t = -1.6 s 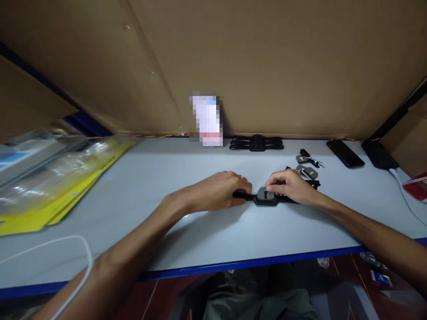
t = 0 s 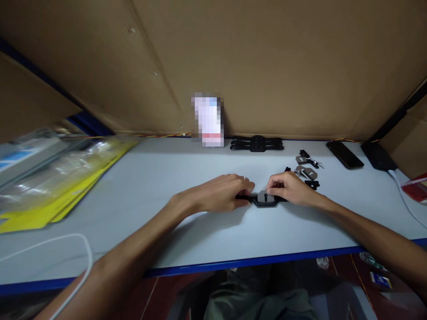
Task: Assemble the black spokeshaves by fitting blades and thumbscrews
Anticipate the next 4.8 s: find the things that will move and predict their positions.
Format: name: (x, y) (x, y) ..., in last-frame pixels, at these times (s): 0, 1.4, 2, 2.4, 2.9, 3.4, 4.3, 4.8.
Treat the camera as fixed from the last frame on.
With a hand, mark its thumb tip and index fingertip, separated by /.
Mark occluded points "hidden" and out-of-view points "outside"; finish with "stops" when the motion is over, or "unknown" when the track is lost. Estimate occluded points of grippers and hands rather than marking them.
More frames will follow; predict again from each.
black cap plate: (288, 170) (288, 170) (289, 172) (292, 170) (294, 167) (295, 166) (265, 193) (266, 196)
left hand: (245, 202)/(239, 200) (248, 176)/(238, 184) (249, 178)/(238, 185) (248, 178)/(238, 185) (248, 178)/(238, 185) (248, 178)/(239, 185) (249, 176)/(243, 185) (248, 177)/(243, 185)
right hand: (268, 192)/(269, 196) (299, 169)/(286, 167) (295, 174)/(286, 173) (296, 172)/(290, 171) (295, 168)/(287, 163) (297, 165)/(285, 159) (270, 188)/(271, 194) (269, 190)/(268, 196)

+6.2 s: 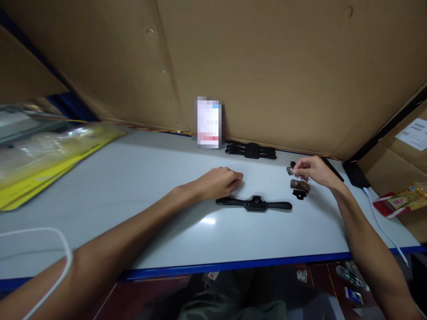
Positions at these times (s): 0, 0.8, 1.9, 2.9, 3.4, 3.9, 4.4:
silver thumbscrew: (296, 173) (276, 184) (278, 187) (257, 198) stops
left hand: (240, 182)/(231, 189) (239, 196)/(232, 197) (230, 205)/(232, 203) (237, 205)/(238, 205) stops
right hand: (293, 173)/(295, 175) (278, 181)/(271, 184) (281, 190)/(273, 185) (260, 197)/(259, 202) (258, 198)/(259, 203) (257, 199)/(260, 200) (259, 194)/(265, 200)

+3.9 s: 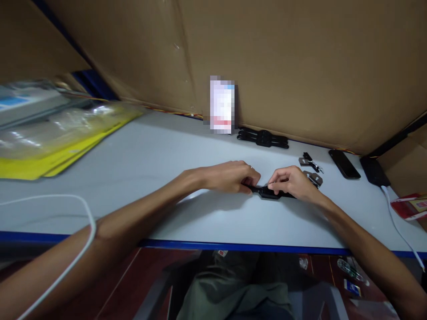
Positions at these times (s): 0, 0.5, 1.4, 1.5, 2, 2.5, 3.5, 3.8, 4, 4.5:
right hand: (268, 187)/(270, 189) (269, 182)/(275, 189) (271, 182)/(271, 187) (273, 182)/(274, 188) (276, 188)/(272, 187) (271, 189)/(268, 191) (271, 183)/(270, 192) (270, 186)/(280, 200) (271, 183)/(273, 194) (270, 176)/(271, 188)

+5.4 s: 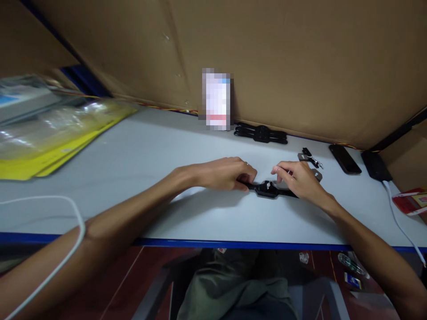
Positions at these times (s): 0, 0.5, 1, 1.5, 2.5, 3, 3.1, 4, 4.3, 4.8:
left hand: (245, 189)/(245, 188) (249, 190)/(260, 185) (252, 188)/(262, 183) (252, 188)/(262, 182) (253, 188)/(263, 182) (253, 188)/(263, 181) (253, 188)/(263, 181) (253, 188)/(259, 182) (253, 187)/(254, 185) (252, 185)/(249, 187)
right hand: (274, 169)/(276, 182) (285, 193)/(277, 192) (285, 188)/(275, 189) (286, 183)/(271, 177) (284, 184)/(276, 192) (282, 185)/(266, 188) (282, 184)/(265, 185) (282, 181)/(272, 183) (272, 181)/(273, 183) (266, 180)/(272, 178)

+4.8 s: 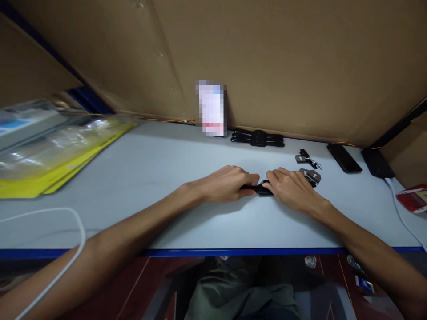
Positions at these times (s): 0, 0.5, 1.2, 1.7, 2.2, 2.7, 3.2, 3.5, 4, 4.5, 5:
black spokeshave body: (265, 189) (263, 190) (265, 187) (223, 163) (204, 158) (205, 156) (199, 156) (190, 154) (177, 147) (182, 150) (182, 150)
black cap plate: (264, 188) (262, 188) (265, 185) (224, 160) hidden hidden hidden hidden hidden (182, 148) (182, 148)
silver thumbscrew: hidden hidden (264, 183) (225, 158) hidden hidden hidden hidden hidden (182, 145) (182, 145)
black spokeshave body: (258, 143) (258, 143) (258, 143) (258, 143) (258, 143) (258, 143) (258, 141) (262, 148) (263, 156) (265, 158) (263, 163)
black spokeshave body: (259, 139) (259, 139) (259, 139) (259, 139) (259, 139) (259, 139) (258, 137) (262, 142) (262, 151) stops
black spokeshave body: (259, 134) (259, 134) (259, 134) (259, 134) (259, 134) (259, 134) (259, 133) (263, 138) (263, 146) stops
left hand: (250, 190)/(247, 192) (251, 190)/(247, 192) (250, 188)/(247, 190) (202, 158)/(205, 161) (234, 156)/(241, 148) (237, 161)/(239, 159) (215, 156)/(221, 157) (204, 159)/(214, 157) (195, 149)/(204, 143) (244, 162)/(255, 154) (244, 165)/(252, 163)
right hand: (264, 184)/(270, 182) (273, 182)/(269, 184) (271, 173)/(276, 177) (313, 147)/(312, 150) (288, 158)/(284, 152) (257, 138)/(258, 132) (256, 138)/(254, 132) (260, 144)/(258, 138) (261, 152)/(257, 145) (322, 135)/(319, 145) (320, 153)/(316, 156)

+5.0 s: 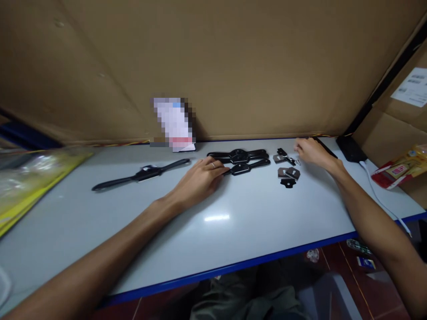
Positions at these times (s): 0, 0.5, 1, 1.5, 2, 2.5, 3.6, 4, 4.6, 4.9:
black spokeshave body: (240, 170) (245, 196) (249, 199) (250, 199) (247, 196) (247, 197) (252, 196) stops
black cap plate: (282, 152) (281, 155) (270, 167) (274, 158) (247, 192) (247, 193) (255, 175) (251, 193) stops
gray slotted blade: (278, 159) (278, 159) (269, 173) (273, 169) stops
left hand: (221, 175)/(231, 171) (228, 195)/(235, 197) (231, 197)/(239, 200) (232, 197)/(236, 200) (232, 197)/(234, 202) (232, 197)/(235, 200) (232, 196)/(234, 200) (231, 196)/(234, 200) (235, 197)/(238, 198) (235, 197)/(238, 198)
right hand: (297, 148)/(295, 152) (282, 158)/(282, 156) (272, 169)/(266, 168) (278, 160)/(278, 163) (255, 189)/(254, 195) (253, 195)/(253, 200) (255, 174)/(261, 175) (253, 191)/(257, 195) (294, 150)/(290, 154) (293, 154)/(292, 160)

